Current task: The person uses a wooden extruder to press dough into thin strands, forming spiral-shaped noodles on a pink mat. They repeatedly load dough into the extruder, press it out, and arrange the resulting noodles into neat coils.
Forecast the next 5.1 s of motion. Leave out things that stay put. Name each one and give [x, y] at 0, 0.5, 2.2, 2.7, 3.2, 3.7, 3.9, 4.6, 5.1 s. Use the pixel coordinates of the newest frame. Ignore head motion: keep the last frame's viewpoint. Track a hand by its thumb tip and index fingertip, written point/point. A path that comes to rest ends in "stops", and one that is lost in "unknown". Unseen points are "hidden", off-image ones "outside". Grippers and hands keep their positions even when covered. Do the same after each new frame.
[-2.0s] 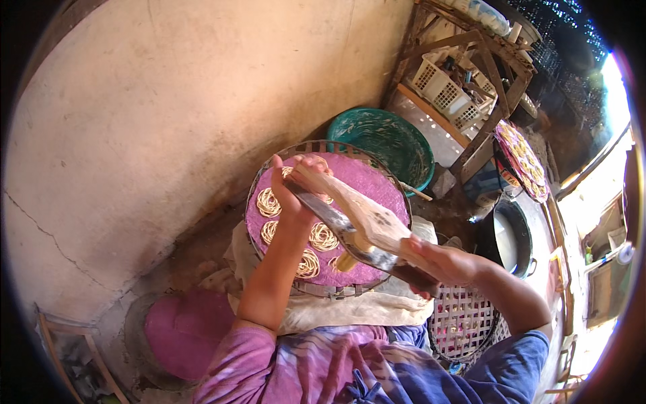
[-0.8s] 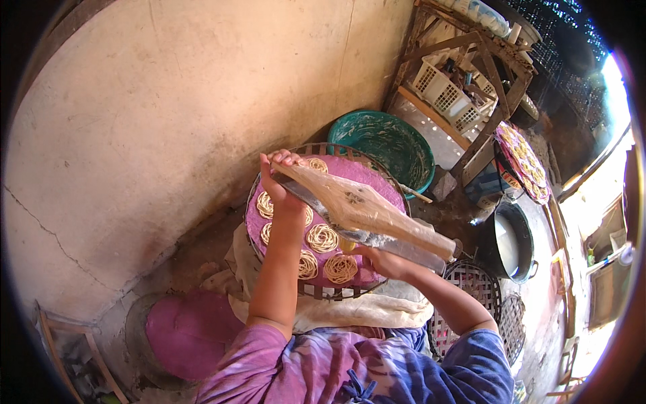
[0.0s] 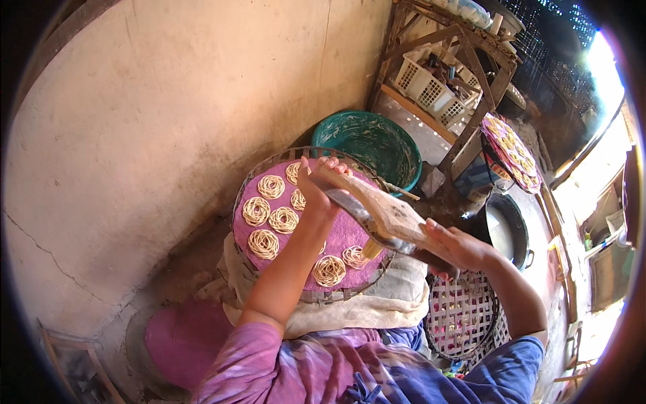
wooden extruder plunger: [392, 213] [395, 221] [355, 189] [362, 193] [354, 189] [381, 191] [391, 197] [405, 206] [393, 198]
metal extruder body with brass barrel: [382, 238] [384, 241] [352, 212] [358, 216] [352, 214] [367, 209] [383, 218] [394, 224] [388, 221]
left hand: [296, 153]/[320, 161] [312, 161]/[328, 171] [269, 139]/[287, 145] [280, 145]/[294, 156] [269, 148]/[279, 160] [291, 130]/[309, 146] [312, 147]/[329, 155] [324, 149]/[340, 160] [314, 147]/[323, 160]
right hand: [426, 221]/[417, 256] [431, 233]/[422, 260] [378, 189]/[382, 222] [390, 196]/[392, 230] [364, 214]/[348, 222] [414, 194]/[407, 231] [417, 200]/[424, 237] [434, 210]/[438, 244] [413, 203]/[387, 222]

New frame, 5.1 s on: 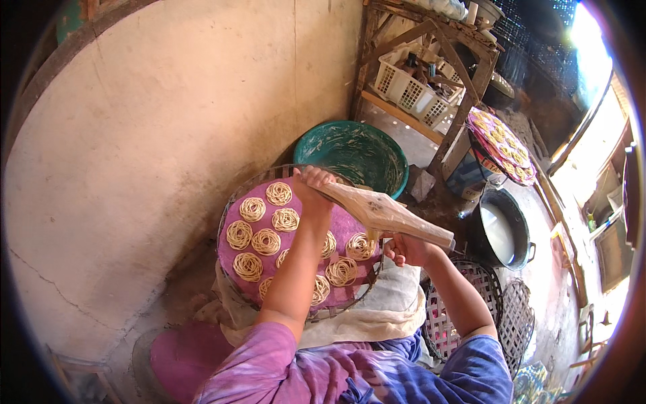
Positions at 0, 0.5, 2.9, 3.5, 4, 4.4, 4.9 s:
wooden extruder plunger: [378, 210] [342, 194] hidden hidden [233, 155] [212, 181] [209, 182]
metal extruder body with brass barrel: [373, 233] [319, 207] [291, 142] [286, 153] [306, 152] [306, 165] [288, 155]
thin dough spatula: hidden hidden [381, 188] [362, 191] [377, 156] [341, 170] [345, 158]
left hand: [292, 166]/[302, 179] [217, 109]/[247, 121] [290, 131]/[288, 119] [280, 143]/[279, 130] [303, 150]/[298, 140] [309, 165]/[297, 155] [298, 161]/[287, 144]
right hand: [398, 214]/[373, 235] [401, 205]/[376, 205] [393, 186]/[395, 187] [367, 190]/[370, 192] [418, 160]/[409, 168] [370, 186]/[358, 168] [395, 177]/[377, 153]

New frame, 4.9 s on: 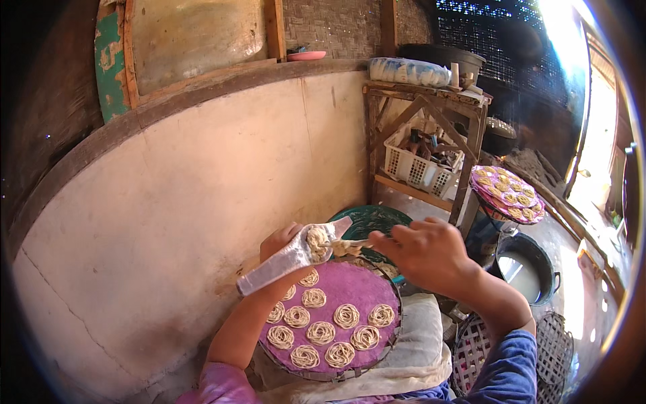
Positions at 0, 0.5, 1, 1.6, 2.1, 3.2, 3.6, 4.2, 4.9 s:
wooden extruder plunger: [248, 266] hidden hidden [319, 261] [400, 252] [397, 243] [376, 250] [386, 257] [366, 250]
metal extruder body with brass barrel: [312, 244] [313, 229] [303, 219] [251, 197] [327, 297] [383, 271] [370, 273] [382, 278] [369, 274]
thin dough spatula: [351, 245] [318, 203] [332, 244] [404, 263] [404, 263] hidden hidden hidden hidden
left hand: [320, 249]/[310, 236] [317, 232]/[310, 219] [309, 225]/[305, 213] [268, 207]/[265, 209] [343, 303]/[340, 285] [328, 206]/[349, 202] [306, 219]/[323, 218] [316, 224]/[333, 225] [286, 226]/[295, 225]
right hand: [394, 254]/[377, 237] [364, 254]/[356, 226] [361, 277]/[353, 263] [370, 253]/[338, 268] [403, 283]/[395, 253] [430, 255]/[410, 288] [406, 259]/[402, 287] [417, 266]/[414, 291] [389, 271]/[379, 285]

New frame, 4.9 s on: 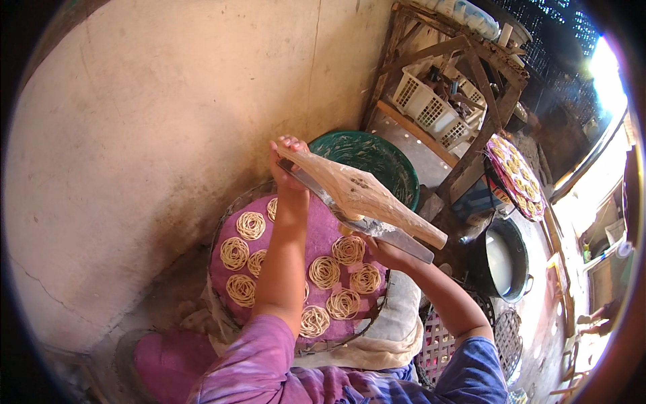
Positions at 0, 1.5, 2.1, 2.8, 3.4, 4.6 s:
wooden extruder plunger: [361, 193] [343, 193] [319, 184] [519, 255] [524, 253] [533, 263]
metal extruder body with brass barrel: [359, 224] [339, 219] [327, 220] [490, 241] [507, 230] [517, 249]
round pink mat: [174, 365] [174, 365] [174, 365] [171, 372] [179, 365] [186, 308]
left hand: [264, 142]/[276, 143] [253, 148]/[267, 151] [204, 111]/[223, 120] [184, 357]/[167, 363] [186, 394]/[190, 402] [189, 212]/[174, 116]
right hand: [382, 223]/[365, 236] [380, 186]/[345, 209] [358, 201]/[337, 201] [488, 300]/[456, 265] [510, 285]/[483, 238] [514, 304]/[491, 259]

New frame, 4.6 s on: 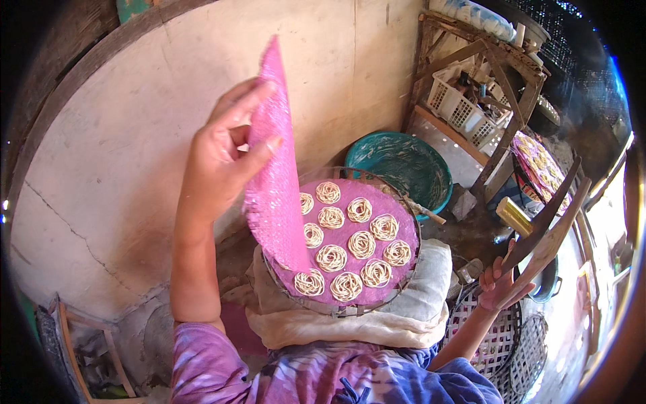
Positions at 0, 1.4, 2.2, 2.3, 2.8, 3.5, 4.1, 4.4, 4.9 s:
wooden extruder plunger: [550, 242] [408, 211] [285, 184] [284, 178] [304, 190] [285, 182] [307, 167] [303, 171] [312, 177]
metal extruder body with brass barrel: [535, 228] [379, 241] [286, 207] [285, 198] [305, 211] [300, 207] [308, 185] [302, 190] [322, 195]
round pink mat: [275, 167] [340, 246] stops
left hand: [272, 146]/[267, 91] [261, 155]/[305, 135] [215, 162]/[230, 166] [214, 155]/[230, 160] [229, 164]/[242, 171] [202, 154]/[215, 166] [239, 148]/[252, 153] [234, 147]/[250, 154] [244, 157]/[254, 166]
right hand: [533, 284]/[512, 240] [447, 274]/[401, 266] [306, 177]/[322, 212] [304, 174]/[323, 206] [328, 170]/[321, 209] [304, 184]/[299, 198] [323, 159]/[347, 191] [324, 165]/[347, 198] [336, 173]/[312, 196]

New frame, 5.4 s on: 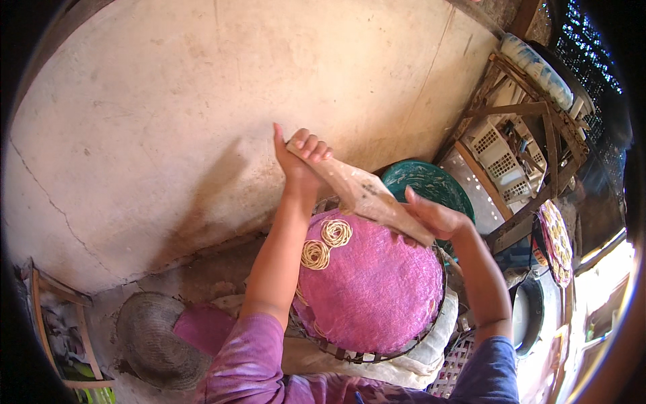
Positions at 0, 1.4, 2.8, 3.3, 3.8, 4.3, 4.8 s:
wooden extruder plunger: [363, 192] hidden [423, 336] [528, 291] [366, 176] [281, 196] [341, 195]
metal extruder body with brass barrel: [347, 208] hidden [387, 318] [368, 242] [260, 104] [246, 146] [298, 176]
thin dough spatula: [451, 263] [451, 263] [451, 263] [439, 245] [429, 231] [421, 239] [432, 247]
left hand: [273, 129]/[294, 151] [309, 150]/[325, 163] [394, 317]/[402, 302] [381, 267]/[379, 250] [301, 119]/[301, 110] [264, 160]/[255, 121] [326, 180]/[303, 156]
right hand: [404, 192]/[386, 222] [417, 194]/[383, 214] [420, 356]/[418, 305] [562, 230]/[576, 211] [435, 223]/[434, 220] [434, 243]/[433, 239] [447, 248]/[448, 248]

